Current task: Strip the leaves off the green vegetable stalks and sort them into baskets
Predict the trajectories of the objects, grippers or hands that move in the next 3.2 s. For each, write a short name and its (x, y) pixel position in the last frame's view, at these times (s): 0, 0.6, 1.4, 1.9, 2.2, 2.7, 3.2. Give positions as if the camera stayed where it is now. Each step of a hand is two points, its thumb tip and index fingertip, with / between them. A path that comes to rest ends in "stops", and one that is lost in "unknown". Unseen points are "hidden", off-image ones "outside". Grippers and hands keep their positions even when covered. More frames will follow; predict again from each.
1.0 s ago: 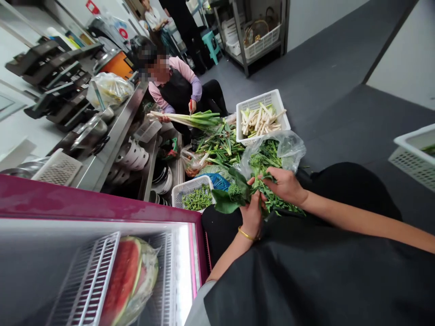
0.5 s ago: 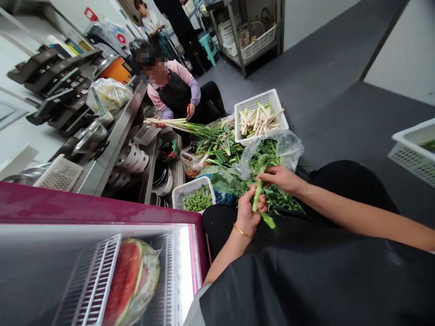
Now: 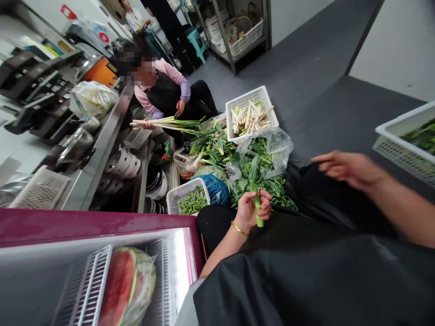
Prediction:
leafy green vegetable stalk: (257, 195) (233, 182) (242, 182) (250, 189) (237, 194) stops
left hand: (257, 193)/(268, 198) (235, 189)/(238, 194) (247, 192)/(247, 197) (248, 196)/(253, 203) (235, 187)/(242, 193) (238, 191)/(244, 198) (234, 189)/(242, 196)

